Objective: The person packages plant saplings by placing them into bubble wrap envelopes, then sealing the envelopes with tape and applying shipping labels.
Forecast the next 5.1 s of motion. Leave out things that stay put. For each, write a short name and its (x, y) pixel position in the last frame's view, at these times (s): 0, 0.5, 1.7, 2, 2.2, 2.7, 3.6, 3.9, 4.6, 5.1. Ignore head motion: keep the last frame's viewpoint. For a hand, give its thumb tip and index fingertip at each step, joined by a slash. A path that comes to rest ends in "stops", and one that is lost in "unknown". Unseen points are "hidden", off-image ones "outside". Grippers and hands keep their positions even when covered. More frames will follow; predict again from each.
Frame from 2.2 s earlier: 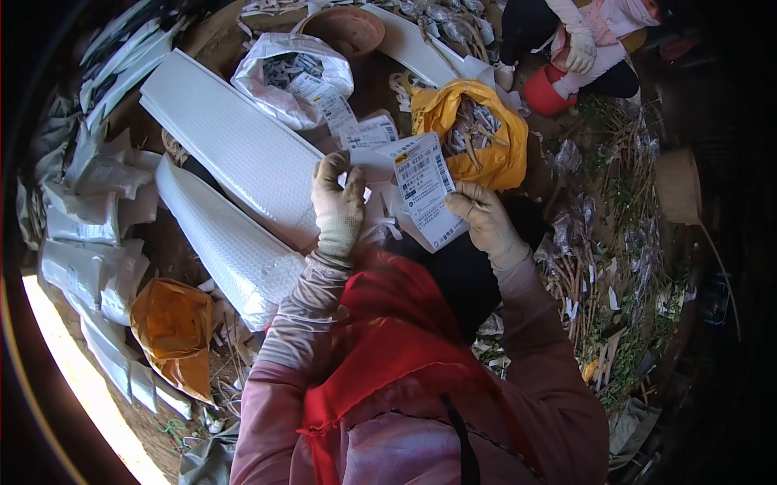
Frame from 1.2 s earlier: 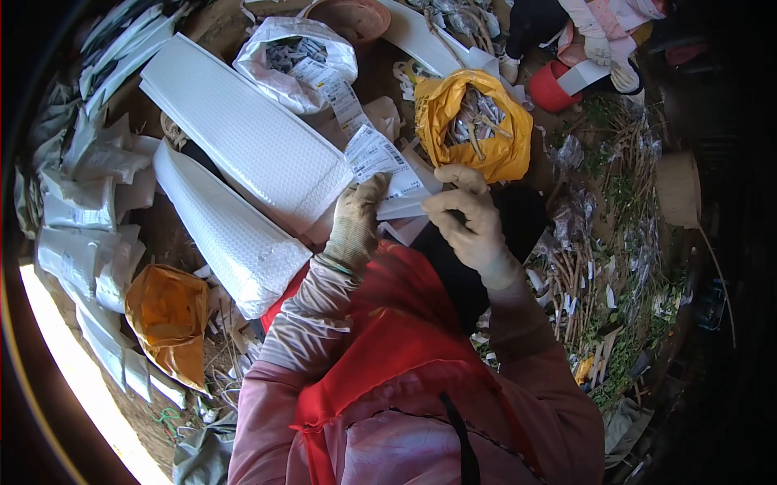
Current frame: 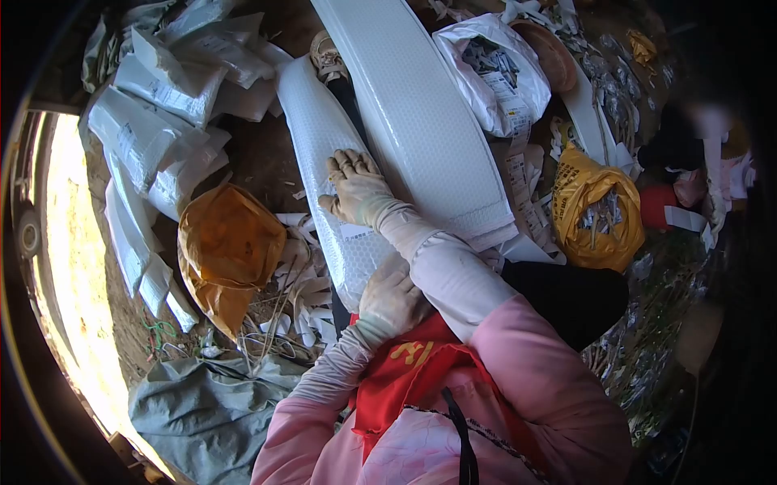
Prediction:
white bubble envelope: (333, 188) (333, 195) (160, 129) hidden hidden hidden hidden hidden hidden hidden
small folded white packet: hidden hidden hidden hidden hidden (611, 206) (611, 162) (559, 101) (501, 53) hidden
left hand: (423, 303)/(423, 284) (343, 224)/(352, 221) (277, 171)/(260, 144) (468, 239)/(475, 200) (474, 236)/(477, 197) (461, 218)/(474, 184) (445, 209)/(457, 177) (460, 210)/(459, 176) (456, 209)/(460, 180) (456, 202)/(458, 167)
right hand: (323, 198)/(334, 160) (367, 272)/(394, 224) (453, 324)/(457, 308) (582, 220)/(583, 221) (594, 214)/(594, 215) (606, 205)/(606, 208) (607, 159)/(606, 155) (545, 101)/(549, 102) (490, 64)/(489, 63) (490, 227)/(487, 204)

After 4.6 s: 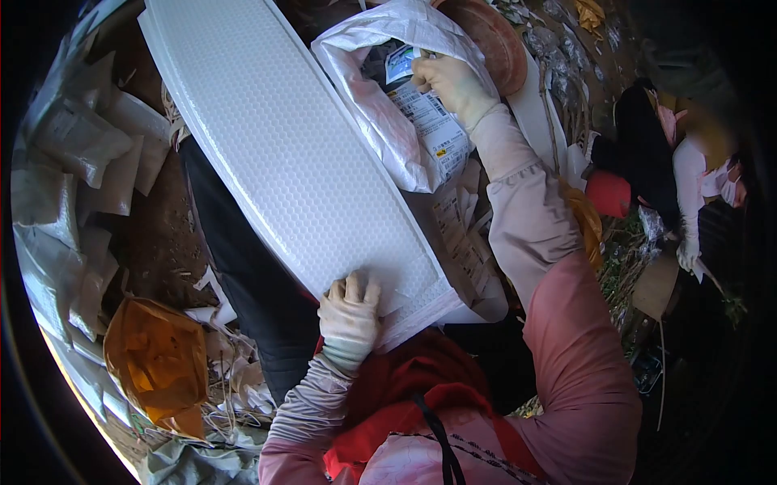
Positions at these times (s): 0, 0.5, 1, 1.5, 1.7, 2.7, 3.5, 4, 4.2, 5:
white bubble envelope: (291, 158) (304, 162) (323, 213) (262, 186) (245, 199) (247, 198) (246, 251) (258, 222) (266, 219) (269, 269)
bunch of saplings with wrapped roots: hidden hidden hidden hidden hidden (595, 405) (452, 438) (466, 437) (444, 412) (453, 442)
left hand: (377, 310)/(376, 277) (376, 308)/(372, 267) (420, 397)/(435, 385) (347, 400)/(338, 368) (341, 395)/(329, 364) (336, 371)/(326, 339) (383, 395)/(387, 379) (357, 366)/(353, 351) (343, 369)/(339, 348) (380, 406)/(360, 407)
right hand: (409, 78)/(406, 74) (421, 342)/(415, 321) (403, 370)/(398, 356) (541, 442)/(550, 440) (557, 381)/(558, 379) (588, 412)/(590, 404) (416, 423)/(422, 407) (516, 457)/(549, 421) (491, 474)/(524, 440) (476, 458)/(477, 451)

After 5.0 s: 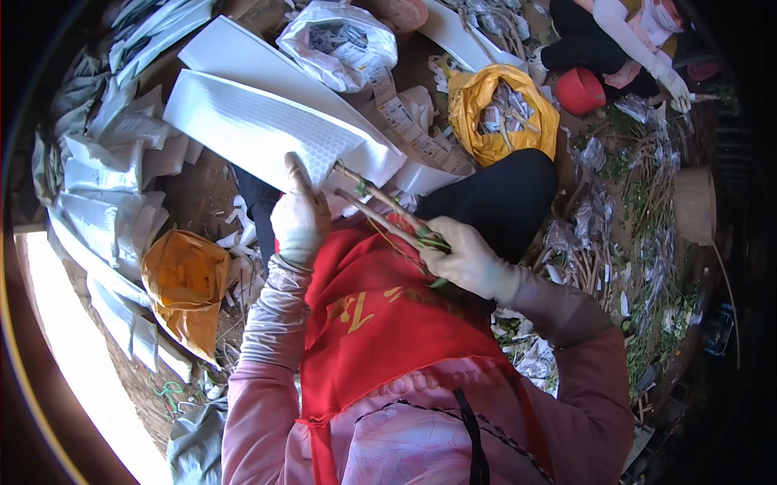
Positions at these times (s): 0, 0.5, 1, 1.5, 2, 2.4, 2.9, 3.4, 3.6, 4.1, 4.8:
white bubble envelope: (255, 131) (224, 159) (259, 186) (271, 192) (268, 190) (246, 198) (235, 196) (252, 200) (243, 195) (258, 199) (248, 202)
bunch of saplings with wrapped roots: (370, 204) (246, 169) hidden hidden hidden hidden hidden hidden hidden hidden hidden
left hand: (314, 194)/(279, 155) (266, 237)/(236, 200) (291, 272)/(303, 251) (291, 269)/(292, 260) (304, 269)/(297, 255) (244, 267)/(234, 255) (222, 279)/(226, 274) (266, 270)/(262, 274) (263, 257)/(256, 256) (257, 239)/(270, 240) (400, 151)/(404, 147)
right hand: (425, 256)/(426, 249) (258, 202)/(257, 175) (346, 223)/(343, 201) (358, 196)/(360, 195) (309, 277)/(304, 272) (402, 191)/(386, 163) (301, 213)/(303, 215) (322, 228)/(325, 208) (294, 236)/(299, 191) (362, 142)/(368, 150) (442, 139)/(435, 128)

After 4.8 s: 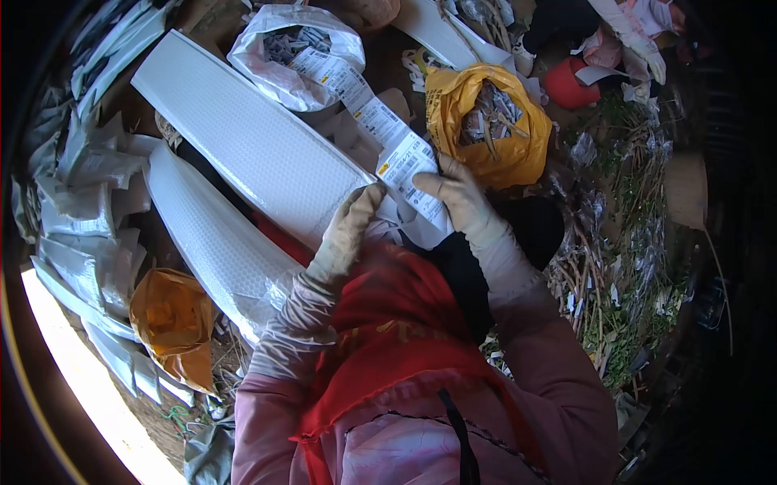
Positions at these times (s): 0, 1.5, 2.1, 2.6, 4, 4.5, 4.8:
white bubble envelope: (218, 242) (218, 242) (221, 252) (226, 238) (78, 261) (71, 249) (71, 249)
printed shipping label: (414, 179) (473, 284) (196, 248) (211, 251) (48, 315) hidden hidden
long strip of shipping labels: (370, 115) (356, 130) (349, 110) stops
left hand: (370, 198)/(374, 187) (383, 215)/(387, 207) (300, 292)/(291, 286) (307, 294)/(296, 287) (90, 364)/(86, 337) (261, 211)/(245, 183) (318, 217)/(314, 180)
right hand: (418, 183)/(409, 166) (556, 308)/(560, 272) (182, 238)/(194, 213) (196, 267)/(189, 230) (218, 363)/(186, 290) (379, 128)/(381, 128) (483, 126)/(478, 114)

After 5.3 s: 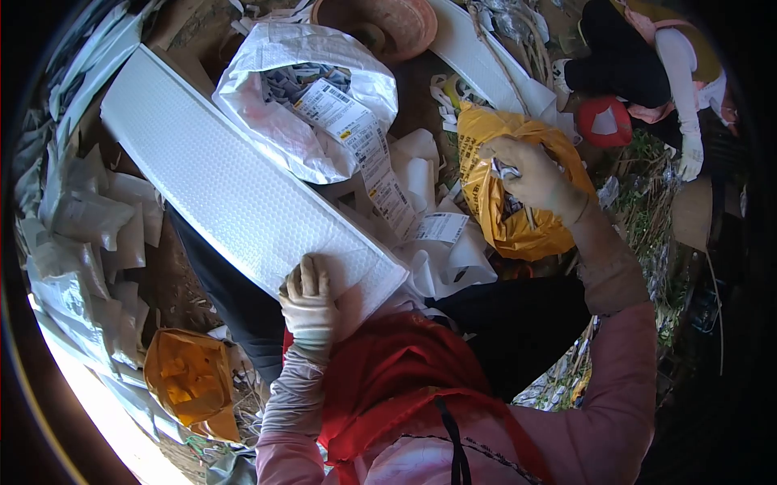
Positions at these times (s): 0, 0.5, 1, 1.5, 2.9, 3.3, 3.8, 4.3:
white bubble envelope: (237, 200) (237, 200) (237, 200) (233, 242) (207, 234) (206, 244) (213, 256) (214, 289)
bunch of saplings with wrapped roots: hidden hidden hidden hidden (550, 372) (608, 408) (623, 454) (428, 418)
small blue and white sachet: hidden (284, 84) (313, 236) (352, 306) hidden hidden hidden hidden
small folded white packet: (505, 169) (428, 184) (335, 207) hidden hidden hidden hidden hidden
left hand: (324, 290)/(318, 259) (324, 292)/(313, 257) (321, 293)/(311, 264) (343, 348)/(314, 314) (275, 336)/(260, 299) (280, 360)/(263, 324) (279, 366)/(269, 339) (306, 392)/(291, 376)
right hand: (505, 175)/(478, 154) (284, 96)/(285, 88) (327, 227)/(312, 210) (353, 304)/(342, 316) (534, 383)/(540, 369) (602, 424)/(617, 415) (633, 448)/(656, 421) (350, 414)/(351, 399)

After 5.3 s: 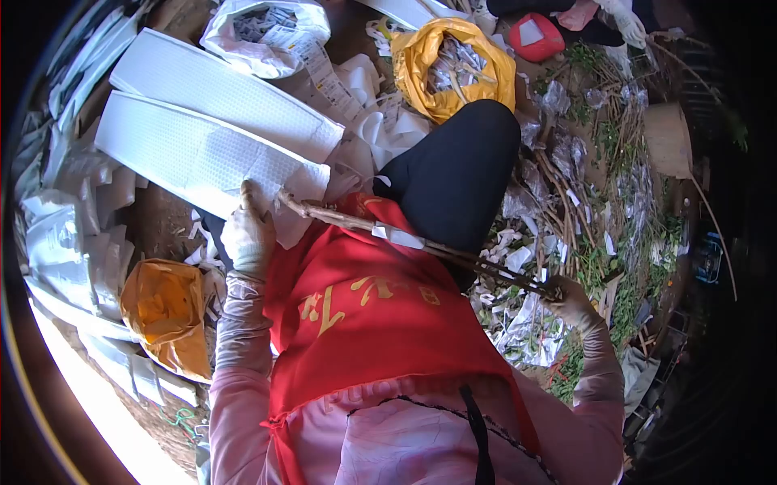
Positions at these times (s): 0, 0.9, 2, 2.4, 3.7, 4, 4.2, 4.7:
white bubble envelope: (200, 158) (150, 184) (156, 181) (193, 201) (217, 200) (213, 205) (203, 223) (191, 223)
bunch of saplings with wrapped roots: (395, 236) (327, 225) (344, 219) (312, 226) hidden hidden hidden hidden
thin white adhesive liner strip: hidden hidden hidden hidden (278, 271) (300, 278) hidden hidden
left hand: (264, 210)/(245, 182) (201, 196)/(189, 174) (221, 195)/(210, 172) (284, 215)/(266, 178) (282, 273)/(275, 259) (253, 282)/(249, 260) (218, 288)/(206, 277) (220, 305)/(211, 303)
right hand: (541, 304)/(545, 287) (527, 262)/(536, 253) (526, 263)/(533, 247) (384, 244)/(386, 234) (293, 280)/(283, 273) (310, 280)/(313, 277) (380, 164)/(355, 137) (276, 206)/(276, 207)

